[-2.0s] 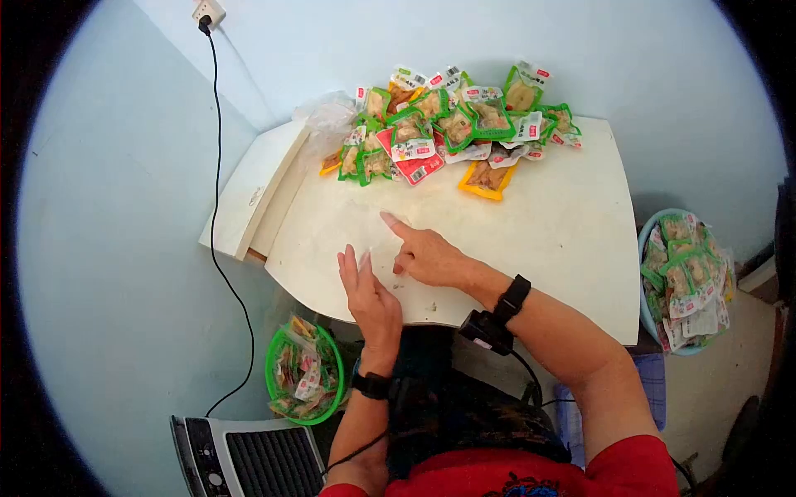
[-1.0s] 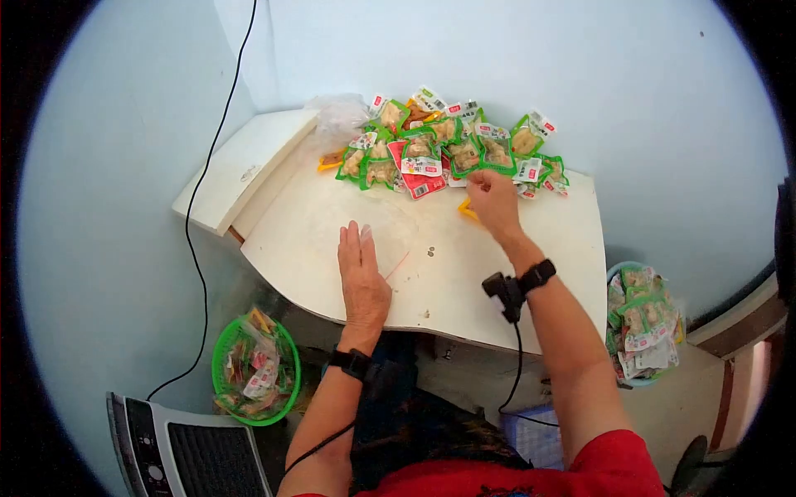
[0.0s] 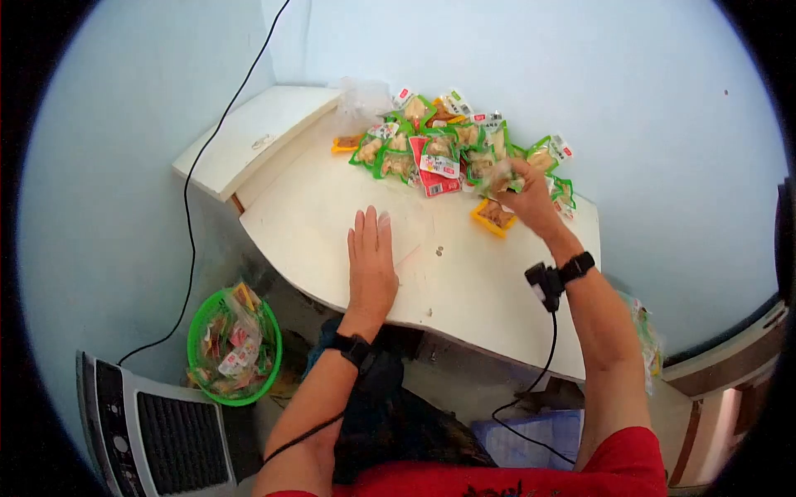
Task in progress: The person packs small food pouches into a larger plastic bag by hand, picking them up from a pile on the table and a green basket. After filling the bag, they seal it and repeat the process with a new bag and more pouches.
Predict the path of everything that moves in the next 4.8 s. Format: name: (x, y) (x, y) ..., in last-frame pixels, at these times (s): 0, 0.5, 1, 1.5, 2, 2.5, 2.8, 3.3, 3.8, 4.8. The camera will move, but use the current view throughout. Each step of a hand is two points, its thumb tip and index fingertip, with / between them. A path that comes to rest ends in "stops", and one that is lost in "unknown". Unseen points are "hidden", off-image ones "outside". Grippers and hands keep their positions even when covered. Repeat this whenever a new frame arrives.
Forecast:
clear zip bag: (377, 232) (361, 242) (358, 242) (370, 236) (372, 221) (361, 221) (375, 228) (382, 230) (381, 227) (375, 232)
green food pouch: (496, 178) (429, 278) (453, 269) (418, 247) (354, 223) (342, 225) stops
green food pouch: (478, 166) (478, 166) (478, 166) (478, 166) (478, 166) (478, 166) (478, 166) (478, 166) (481, 168) (477, 234)
left hand: (379, 255)/(384, 217) (379, 257)/(382, 217) (380, 258)/(382, 217) (390, 262)/(392, 218) (398, 266)/(403, 220) (398, 266)/(406, 225) (399, 265)/(404, 220) (392, 269)/(408, 221) stops
right hand: (490, 194)/(492, 184) (470, 271)/(488, 272) (471, 276)/(478, 270) (430, 243)/(428, 235) (388, 228)/(378, 224) (386, 216)/(368, 216) (381, 225)/(371, 224) (460, 200)/(456, 203) (481, 168)/(498, 168) (489, 233)/(494, 242)

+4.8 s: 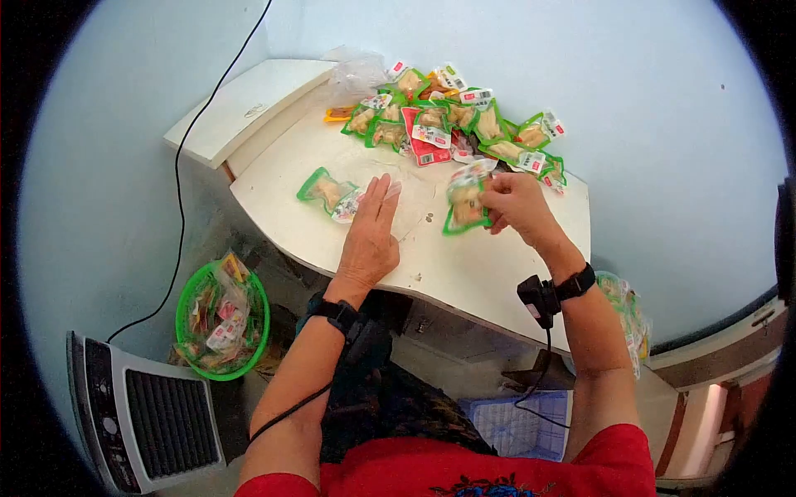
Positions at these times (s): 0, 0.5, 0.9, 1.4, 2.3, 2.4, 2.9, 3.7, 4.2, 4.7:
green food pouch: (468, 200) (479, 229) (476, 230) (458, 225) (494, 224) (473, 231) (414, 223) (357, 174) stops
right hand: (480, 198)/(485, 207) (516, 214)/(512, 208) (505, 244)/(485, 212) (461, 273)/(470, 224) (508, 234)/(503, 227) (495, 238)/(487, 231) (426, 221)/(418, 214) (391, 182)/(372, 179) (396, 197)/(385, 199) (474, 228)/(475, 219)

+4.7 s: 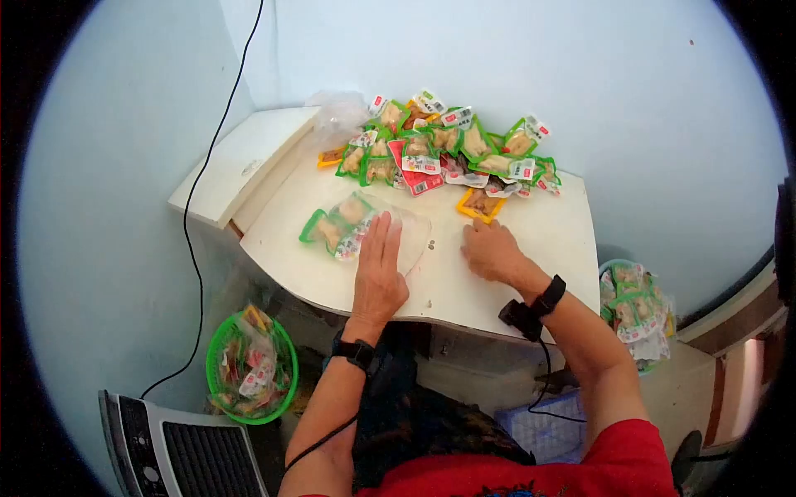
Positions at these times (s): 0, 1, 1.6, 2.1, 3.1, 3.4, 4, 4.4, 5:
clear zip bag: (368, 230) (367, 232) (366, 233) (365, 232) (355, 235) (349, 236) (351, 235) (348, 227) (359, 230)
yellow food pouch: (481, 204) (467, 221) (467, 248) (468, 254) (473, 261) (445, 263) (395, 242) (360, 215) (360, 211)
left hand: (386, 270)/(398, 223) (386, 270)/(396, 223) (385, 270)/(396, 223) (387, 271)/(403, 229) (391, 269)/(395, 231) (393, 268)/(394, 226) (393, 267)/(393, 226) (393, 267)/(394, 226) (402, 262)/(398, 225)
right hand: (475, 247)/(475, 237) (470, 243)/(465, 228) (480, 236)/(493, 221) (477, 254)/(480, 219) (495, 258)/(494, 249) (468, 260)/(462, 245) (421, 240)/(411, 228) (391, 223)/(378, 215) (394, 219)/(376, 219)

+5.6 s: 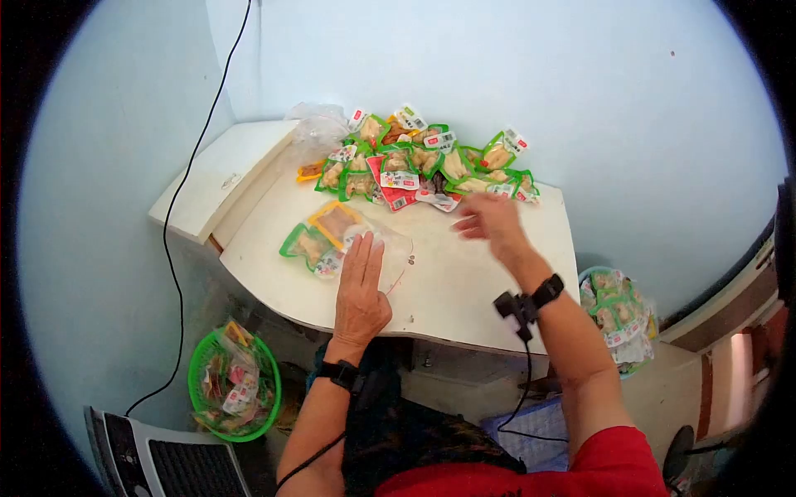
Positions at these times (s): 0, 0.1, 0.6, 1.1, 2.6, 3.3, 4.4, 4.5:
clear zip bag: (347, 245) (348, 243) (348, 243) (349, 247) (330, 251) (317, 248) (338, 255) (340, 255)
green food pouch: (480, 188) (480, 188) (479, 189) (489, 247) (367, 261) (312, 248) (306, 251) (306, 251)
left hand: (369, 290)/(380, 242) (368, 289)/(380, 241) (371, 289)/(381, 244) (370, 290)/(382, 244) (405, 294)/(379, 247) (399, 300)/(371, 248) (365, 316)/(353, 279) (358, 317)/(351, 284)
right hand: (467, 197)/(461, 202) (506, 182)/(505, 189) (496, 195)/(503, 196) (515, 253)/(513, 243) (396, 272)/(388, 254) (364, 268)/(346, 254) (429, 247)/(426, 233) (428, 251)/(419, 232)

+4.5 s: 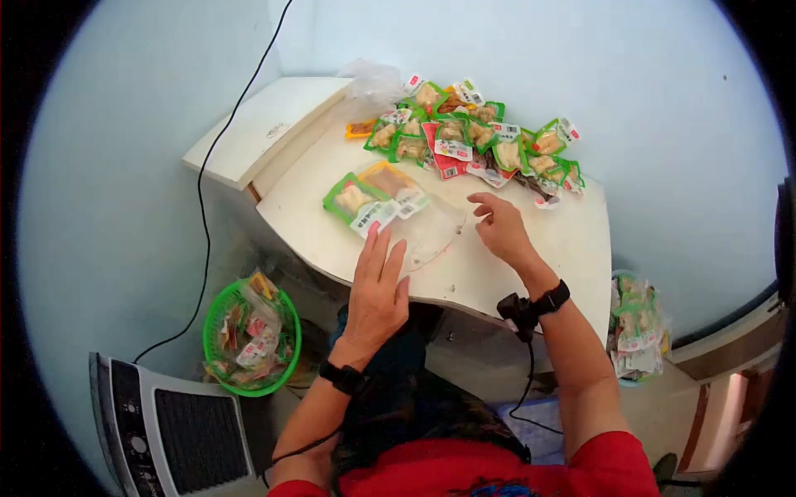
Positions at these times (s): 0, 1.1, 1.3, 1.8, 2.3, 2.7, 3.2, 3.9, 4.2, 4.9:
clear zip bag: (394, 214) (396, 216) (373, 279) (345, 425) (335, 464) (347, 462) (363, 474) (379, 467) (381, 442) (366, 425)
left hand: (403, 279)/(402, 244) (335, 244)/(337, 234) (280, 268)/(283, 261) (281, 423)/(282, 420) (268, 453)/(257, 442) (333, 448)/(319, 436) (343, 463)/(336, 462) (355, 478)/(346, 479) (341, 458)/(333, 458) (361, 405)/(358, 401)
right hand: (477, 224)/(470, 203) (461, 198)/(462, 192) (462, 214)/(462, 207) (402, 391)/(402, 391) (393, 432)/(391, 430) (391, 427)/(389, 425) (399, 439)/(402, 439) (404, 466)/(373, 419) (399, 439)/(383, 418) (397, 427)/(392, 393)

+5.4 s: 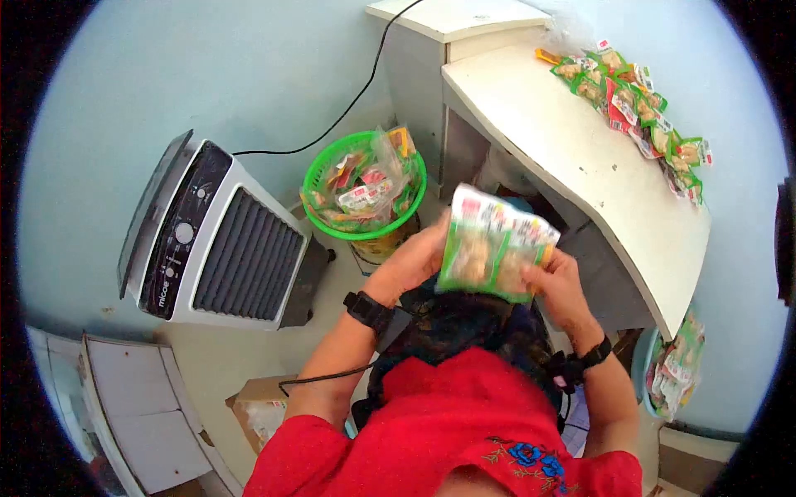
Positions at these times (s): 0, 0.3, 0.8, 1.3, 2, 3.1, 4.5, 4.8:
clear zip bag: (495, 245) (474, 212) (381, 167) (372, 165) (339, 166) (335, 171) stops
yellow food pouch: (545, 257) (522, 222) hidden hidden hidden hidden hidden hidden
clear zip bag: (568, 34) (568, 34) (568, 34) (568, 34) (568, 34) (568, 34) (572, 26) (602, 35)
left hand: (455, 216)/(478, 218) (453, 225)/(461, 208) (367, 182)/(373, 180) (356, 175)/(361, 174) (332, 176)/(341, 176) (373, 125)/(357, 122) unknown
right hand: (522, 267)/(517, 254) (501, 226)/(493, 224) (474, 227)/(476, 213) (471, 221)/(470, 210) (469, 220)/(464, 209) (473, 223)/(471, 214) (595, 38)/(600, 45) (634, 43)/(627, 43)

